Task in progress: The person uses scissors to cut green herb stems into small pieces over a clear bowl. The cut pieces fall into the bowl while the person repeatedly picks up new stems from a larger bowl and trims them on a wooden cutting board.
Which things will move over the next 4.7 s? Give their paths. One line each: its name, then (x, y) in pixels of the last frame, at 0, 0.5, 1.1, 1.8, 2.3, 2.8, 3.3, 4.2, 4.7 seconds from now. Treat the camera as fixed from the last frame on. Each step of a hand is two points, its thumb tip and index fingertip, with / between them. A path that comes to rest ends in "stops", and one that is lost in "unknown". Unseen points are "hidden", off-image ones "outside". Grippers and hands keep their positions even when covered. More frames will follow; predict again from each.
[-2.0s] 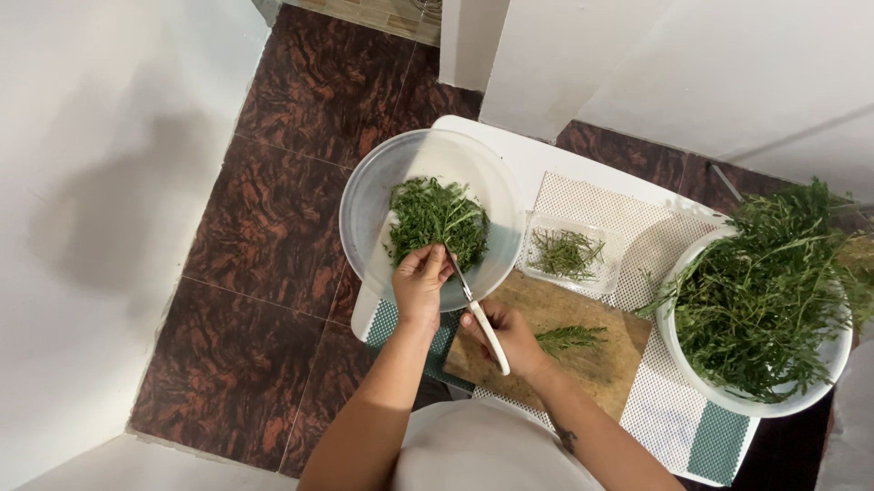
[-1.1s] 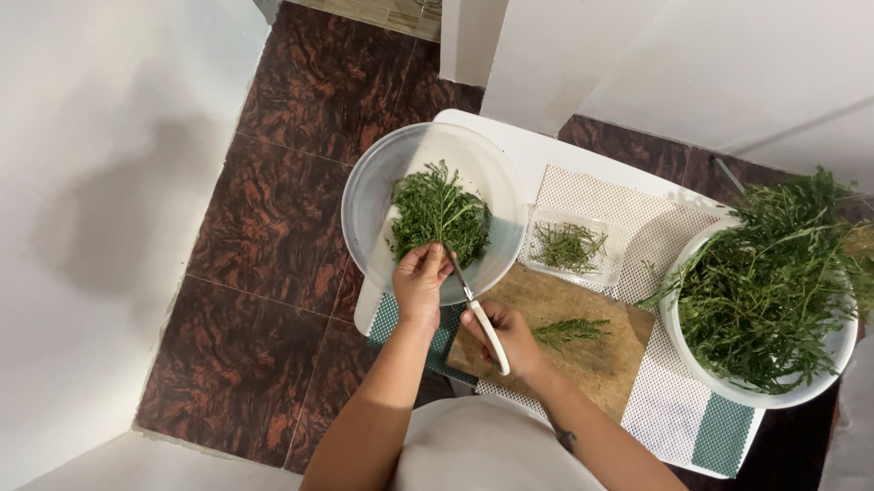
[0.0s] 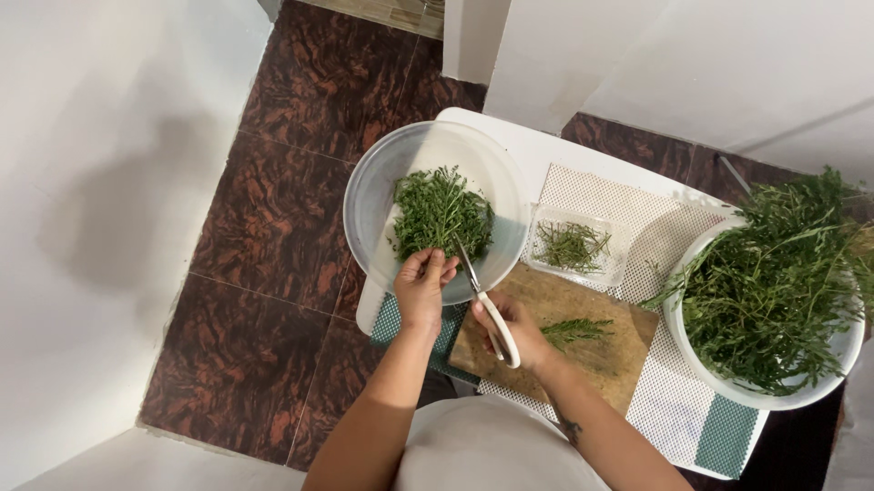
white-handled scissors: (483, 297) (480, 296) (494, 279) (485, 289) (484, 294) (483, 293) (493, 285) (497, 263) (496, 281)
green herb sprig: (440, 236) (441, 235) (446, 239) (443, 242) (444, 243) (443, 242) (441, 243) (450, 254) (454, 238)
left hand: (439, 252)/(441, 253) (441, 253)/(443, 252) (440, 261)/(444, 261) (437, 262)/(441, 263) (442, 260)/(445, 262) (441, 260)/(444, 261) (440, 263)/(444, 262) (441, 261)/(438, 257) (469, 246)/(466, 248)
right hand: (475, 304)/(475, 315) (471, 306)/(473, 318) (492, 284)/(485, 302) (480, 297)/(479, 314) (476, 303)/(477, 314) (474, 304)/(477, 315) (482, 296)/(479, 302) (472, 278)/(486, 271) (475, 288)/(487, 282)

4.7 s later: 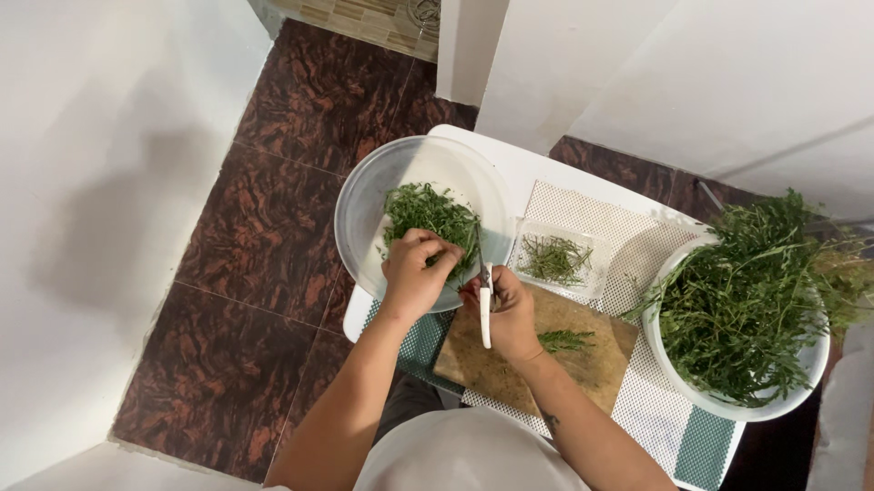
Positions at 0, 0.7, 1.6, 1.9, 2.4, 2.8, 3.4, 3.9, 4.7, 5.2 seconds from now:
white-handled scissors: (485, 288) (484, 295) (492, 299) (479, 300) (483, 295) (474, 289) (470, 293) (479, 278) (471, 296) (466, 297)
green herb sprig: (445, 245) (442, 242) (426, 216) (432, 217) (423, 203) (439, 196) (437, 200) (436, 220) (425, 219) (426, 223)
left hand: (460, 253)/(457, 255) (456, 241)/(451, 255) (442, 232)/(432, 232) (436, 239)/(427, 235) (434, 221)/(424, 223) (444, 210)/(434, 212) (443, 214)/(433, 218) (442, 233)/(435, 235) (429, 230)/(422, 230) (425, 228)/(425, 228)
right hand: (464, 294)/(476, 289) (465, 301)/(476, 293) (479, 310)/(479, 311) (469, 311)/(474, 321) (472, 300)/(472, 313) (466, 295)/(465, 311) (462, 300)/(471, 326) (473, 284)/(469, 302) (459, 308)/(469, 320) (453, 310)/(470, 325)

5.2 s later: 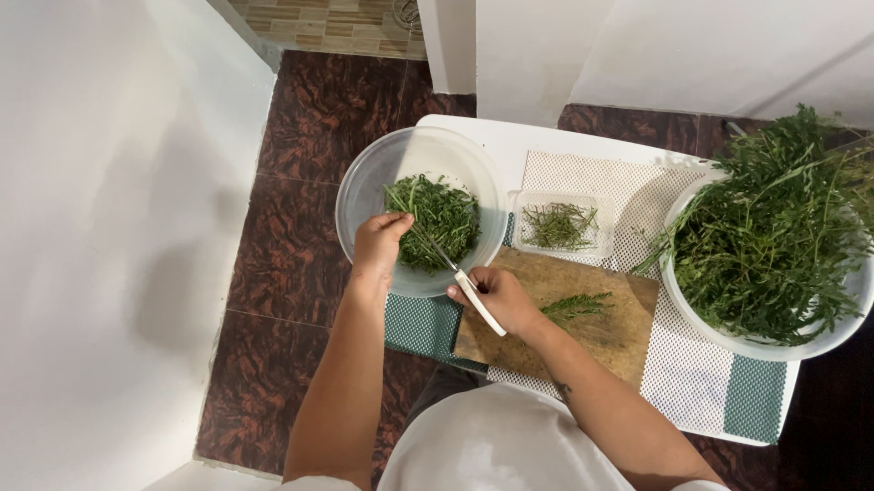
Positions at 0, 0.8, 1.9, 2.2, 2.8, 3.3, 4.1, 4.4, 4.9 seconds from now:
white-handled scissors: (460, 276) (475, 264) (467, 269) (466, 269) (476, 264) (476, 267) (472, 283) stops
green herb sprig: (411, 211) (417, 217) (414, 216) (415, 216) (424, 230) (419, 241) (416, 243) (416, 244) (404, 262)
left hand: (410, 216)/(412, 216) (425, 232)/(420, 233) (421, 229)/(415, 229) (420, 229)/(415, 230) (424, 247)/(418, 240) (420, 258)/(416, 252) (418, 253)/(413, 249) (418, 256)/(412, 250) (416, 260)/(412, 256)
right hand: (449, 290)/(470, 303) (467, 270)/(468, 273) (459, 282)/(472, 296) (458, 285)/(474, 296) (474, 272)/(472, 273) (472, 277)/(476, 288) (467, 295)/(481, 309) (466, 296)/(479, 309) (466, 303)/(485, 308)

